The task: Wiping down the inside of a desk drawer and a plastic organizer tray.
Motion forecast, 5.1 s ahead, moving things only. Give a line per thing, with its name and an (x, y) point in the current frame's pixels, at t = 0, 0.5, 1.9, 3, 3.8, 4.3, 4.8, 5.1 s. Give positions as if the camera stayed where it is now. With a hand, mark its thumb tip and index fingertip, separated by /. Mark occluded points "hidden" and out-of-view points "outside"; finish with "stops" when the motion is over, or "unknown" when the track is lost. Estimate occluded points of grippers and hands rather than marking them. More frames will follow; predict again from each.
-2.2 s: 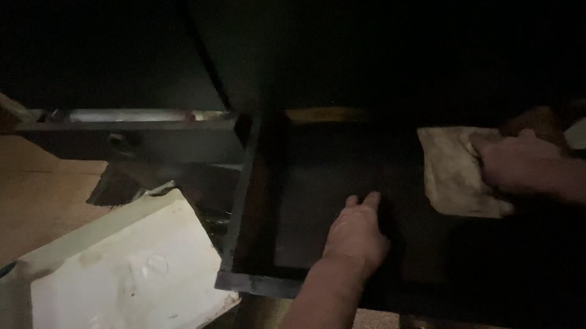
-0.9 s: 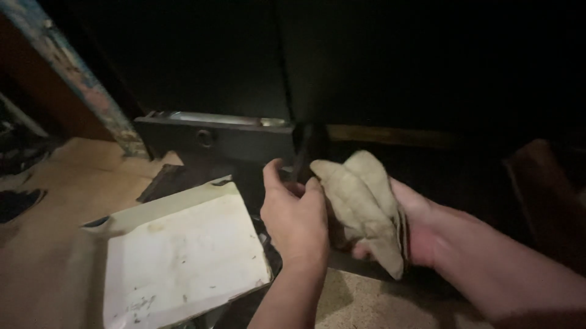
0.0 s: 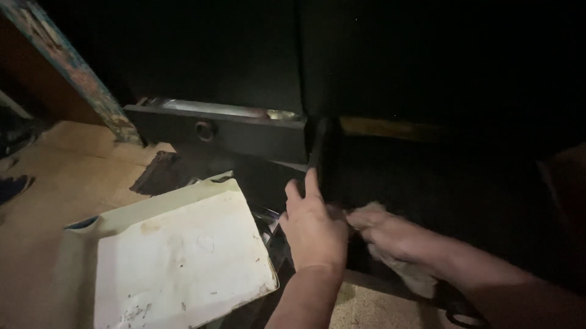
beige cleaning cloth: (394, 251) (375, 157) (288, 227) outside (488, 225) (391, 231) outside outside
left hand: (331, 208)/(310, 165) (303, 185)/(289, 162) (264, 206)/(260, 218) (507, 266)/(462, 216) outside/(445, 269) (381, 296)/(348, 274) outside outside
right hand: (363, 231)/(346, 224) (380, 148)/(383, 151) (290, 217)/(286, 226) outside (527, 245)/(503, 231) (403, 226)/(385, 219) (199, 327)/outside (185, 309)/(200, 307)

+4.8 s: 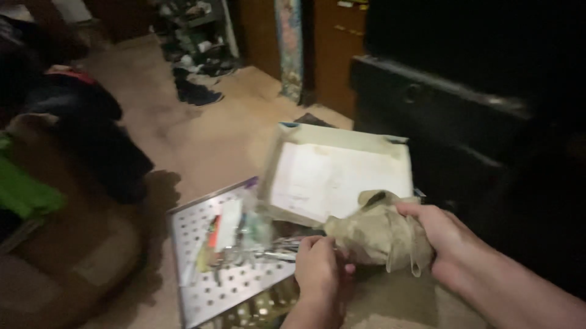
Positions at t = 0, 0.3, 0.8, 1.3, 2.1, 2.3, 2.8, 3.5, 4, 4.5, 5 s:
beige cleaning cloth: (380, 234) (346, 212) (358, 191) (345, 174) (315, 99) (294, 101) (496, 136) outside (474, 295) outside (565, 192)
white folded paper liner tray: (337, 178) (337, 178) (328, 177) (329, 169) (280, 163) (329, 175) outside outside outside outside outside
left hand: (331, 239)/(333, 239) (275, 218)/(280, 227) (286, 199)/(295, 215) (261, 196)/(276, 202) (160, 30)/(233, 46) outside/(263, 4) outside unknown
right hand: (398, 206)/(384, 216) (369, 199)/(367, 209) (373, 167)/(369, 182) (352, 154)/(354, 169) (329, 75)/(321, 78) (297, 53)/(297, 58) (432, 250)/(423, 216) outside (504, 249)/(477, 199) unknown

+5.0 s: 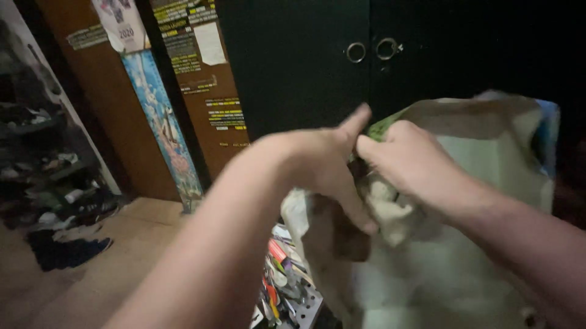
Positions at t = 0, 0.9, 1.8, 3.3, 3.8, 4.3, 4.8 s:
beige cleaning cloth: (386, 201) (325, 152) (403, 187) (399, 183) (418, 155) (405, 195) (381, 254)
white folded paper liner tray: (435, 228) (431, 145) (361, 163) (434, 183) (392, 193) (425, 203) (392, 199)
left hand: (362, 226)/(349, 97) (299, 95)/(344, 111) (243, 100)/(246, 87) (335, 140)/(344, 126) (296, 176)/(314, 165) (348, 208)/(361, 183) (325, 150)/(316, 158)
right hand: (363, 147)/(377, 174) (322, 137)/(296, 92) (428, 160)/(401, 176) (406, 151)/(396, 139) (411, 141)/(404, 142) (411, 110)/(391, 148) (344, 203)/(348, 169)

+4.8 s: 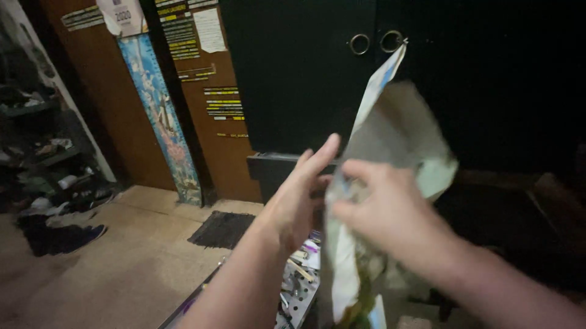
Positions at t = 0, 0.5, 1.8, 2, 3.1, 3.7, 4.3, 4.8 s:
beige cleaning cloth: (375, 251) (387, 225) (412, 182) (379, 186) (395, 155) (385, 184) (427, 186) (383, 109)
white folded paper liner tray: (389, 196) (387, 198) (336, 238) (338, 239) (389, 236) (417, 245) (421, 177) (467, 185)
left hand: (323, 144)/(314, 153) (297, 148)/(319, 164) (282, 204)/(303, 157) (255, 219)/(265, 164) (293, 201)/(269, 132) (374, 151)/(356, 117) (298, 54)/(315, 47) (331, 114)/(332, 99)
right hand: (340, 199)/(347, 165) (362, 208)/(338, 165) (427, 148)/(410, 162) (390, 137)/(379, 154) (388, 83)/(369, 108) (368, 112)/(356, 147) (475, 206)/(449, 213) (388, 81)/(365, 90)

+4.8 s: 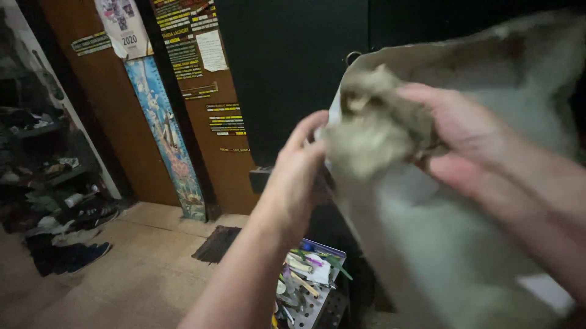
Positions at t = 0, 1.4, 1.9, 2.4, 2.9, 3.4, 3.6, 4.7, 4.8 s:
beige cleaning cloth: (377, 123) (382, 215) (386, 211) (410, 198) (421, 173) (445, 195) (500, 218) (495, 252) (482, 249)
white folded paper liner tray: (458, 192) (426, 228) (446, 235) (456, 236) (466, 210) (468, 213) (470, 213) (427, 238) (417, 238)
left hand: (329, 130)/(330, 115) (315, 169)/(322, 163) (345, 176)/(352, 204) (382, 164)/(380, 178) (387, 139)/(399, 143) (380, 159)/(382, 157) (364, 154)/(372, 157) (319, 202)/(330, 213) (313, 208)/(326, 220)
right hand: (380, 99)/(359, 106) (395, 174)/(384, 175) (388, 180)/(370, 175) (395, 178)/(379, 174) (427, 153)/(427, 140) (450, 190)/(429, 173) (498, 228)/(482, 190) (490, 222)/(498, 225) (459, 212)/(468, 216)

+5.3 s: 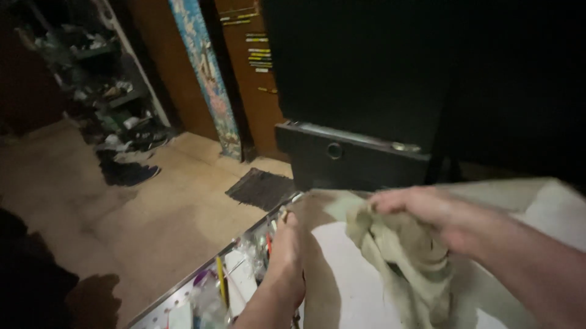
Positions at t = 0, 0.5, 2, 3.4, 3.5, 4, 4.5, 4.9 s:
beige cleaning cloth: (405, 256) (197, 261) outside hidden hidden hidden hidden hidden
white folded paper liner tray: (440, 270) outside (29, 311) (450, 248) (462, 250) (506, 260) (529, 242) (504, 226)
left hand: (293, 217)/(302, 216) outside outside (368, 213)/(327, 208) (380, 235)/(342, 196) (412, 228)/(394, 182) (412, 203)/(421, 176) (403, 198)/(408, 168)
right hand: (381, 211)/(368, 206) (239, 176)/(228, 187) (222, 265)/(229, 269) (576, 277)/(566, 276) outside outside outside outside

